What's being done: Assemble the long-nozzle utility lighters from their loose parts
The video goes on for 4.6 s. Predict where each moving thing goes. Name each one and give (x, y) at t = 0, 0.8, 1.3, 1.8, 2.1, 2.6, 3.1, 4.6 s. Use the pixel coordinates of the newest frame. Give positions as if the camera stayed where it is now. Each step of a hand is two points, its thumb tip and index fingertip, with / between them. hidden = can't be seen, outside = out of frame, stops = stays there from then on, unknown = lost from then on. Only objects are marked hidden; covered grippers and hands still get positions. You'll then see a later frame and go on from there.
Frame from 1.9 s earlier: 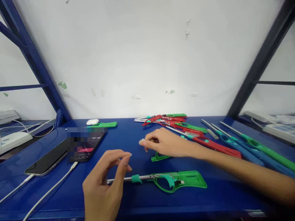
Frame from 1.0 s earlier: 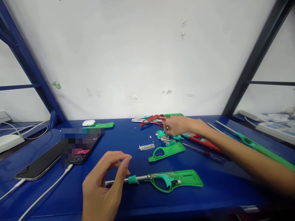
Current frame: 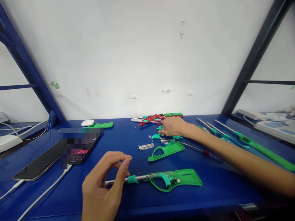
clear fuel tank: (160, 140) (148, 163) (145, 166) (144, 170) (144, 168) (144, 168) (142, 169) (142, 171)
tiny valve lever: (131, 158) (133, 158) (134, 160) (134, 161) (134, 161) (134, 162) (132, 166) (132, 170)
left hand: (129, 160)/(129, 162) (128, 162)/(133, 162) (130, 162)/(133, 161) (129, 163)/(134, 161) (129, 163)/(133, 162) (130, 163)/(133, 164) (124, 168)/(128, 169) (123, 169)/(128, 176)
right hand: (161, 133)/(161, 129) (158, 177)/(161, 173) (154, 184)/(157, 182) (154, 191)/(155, 185) (153, 190)/(154, 183) (152, 190)/(153, 183) (146, 192)/(157, 184) (146, 191)/(158, 180)

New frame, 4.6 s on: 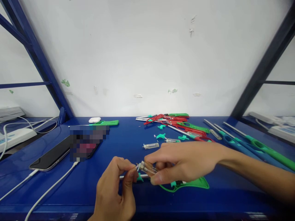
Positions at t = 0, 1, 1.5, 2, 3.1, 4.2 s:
green lighter body with metal nozzle: (167, 183) (167, 183) (170, 178) (170, 178) (174, 176) (174, 176)
clear fuel tank: (149, 169) (162, 155) (198, 170) (196, 174) (191, 162) (191, 171)
tiny valve lever: (138, 167) (153, 153) hidden hidden hidden hidden
left hand: (129, 166)/(134, 173) (136, 161)/(138, 152) (174, 168)/(178, 172) (169, 166)/(174, 172) (173, 170)/(184, 170) (174, 169)/(183, 174)
right hand: (153, 189)/(165, 180) (167, 168)/(180, 170) (206, 170)/(194, 169) (203, 173)/(192, 172) (195, 153)/(209, 182) (192, 156)/(201, 183)

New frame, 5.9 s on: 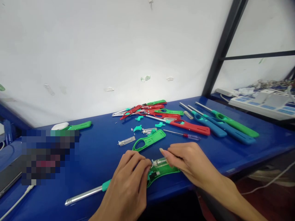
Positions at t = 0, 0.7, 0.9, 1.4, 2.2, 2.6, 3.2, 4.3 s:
clear fuel tank: (160, 162) (162, 163) (163, 163) (162, 164) (162, 163) (162, 164) (165, 166) (166, 166)
left hand: (148, 166)/(156, 170) (148, 165)/(155, 170) (149, 166)/(155, 171) (148, 166)/(156, 171) (148, 165)/(156, 170) (149, 165)/(157, 170) (151, 177)/(157, 170) (151, 178)/(158, 172)
right hand: (159, 151)/(181, 163) (164, 149)/(183, 165) (165, 148)/(186, 164) (165, 150)/(183, 167) (165, 148)/(183, 168) (164, 149)/(183, 168) (164, 150)/(189, 164) (163, 149)/(188, 159)

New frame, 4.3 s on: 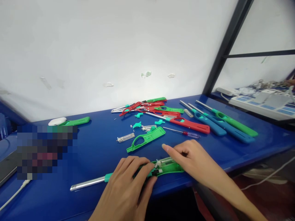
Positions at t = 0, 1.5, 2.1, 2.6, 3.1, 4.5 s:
left hand: (150, 175)/(157, 169) (149, 177)/(156, 168) (151, 178)/(158, 169) (150, 177)/(158, 169) (149, 177)/(158, 170) (136, 175)/(145, 168)
right hand: (162, 146)/(187, 156) (158, 148)/(187, 163) (165, 164)/(161, 162) (167, 161)/(161, 161) (168, 162)/(160, 161) (177, 137)/(171, 133)

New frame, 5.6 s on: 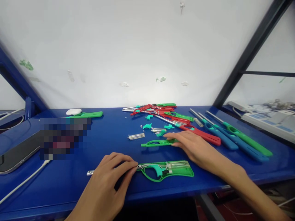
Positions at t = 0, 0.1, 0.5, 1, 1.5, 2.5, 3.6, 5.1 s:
green lighter body with metal nozzle: (150, 170) (150, 170) (151, 170) (150, 169) (150, 170) (151, 169) (149, 175) (148, 178)
green lighter cover half: (159, 143) (161, 141) (173, 146) (165, 170) (165, 170) (165, 169) (165, 174) (165, 179)
left hand: (134, 166)/(140, 166) (134, 166)/(141, 167) (133, 167)/(140, 163) (133, 167)/(139, 159) (133, 167)/(141, 163) (130, 167)/(144, 167) (133, 174)/(145, 169) (128, 182)/(140, 172)
right hand: (176, 144)/(166, 138) (180, 142)/(164, 137) (174, 153)/(167, 138) (170, 179)/(162, 155) (171, 177)/(163, 164) (172, 174)/(161, 161) (172, 179)/(163, 168) (176, 187)/(166, 171)

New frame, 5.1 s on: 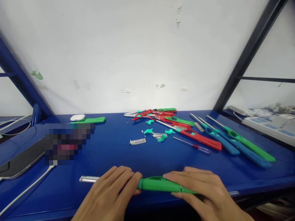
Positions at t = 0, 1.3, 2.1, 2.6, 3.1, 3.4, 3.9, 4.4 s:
green lighter body with metal nozzle: (150, 184) hidden (180, 142) (181, 141) (181, 140) (179, 142) (176, 147) (174, 148)
green lighter cover half: (167, 185) hidden (189, 154) (189, 153) (189, 152) (188, 154) (185, 157) (184, 159)
left hand: (130, 187)/(142, 177) (126, 179)/(152, 166) (133, 169)/(143, 159) (134, 168)/(144, 161) (133, 169)/(145, 163) (133, 167)/(143, 162) (134, 169)/(144, 161) (135, 170)/(145, 159)

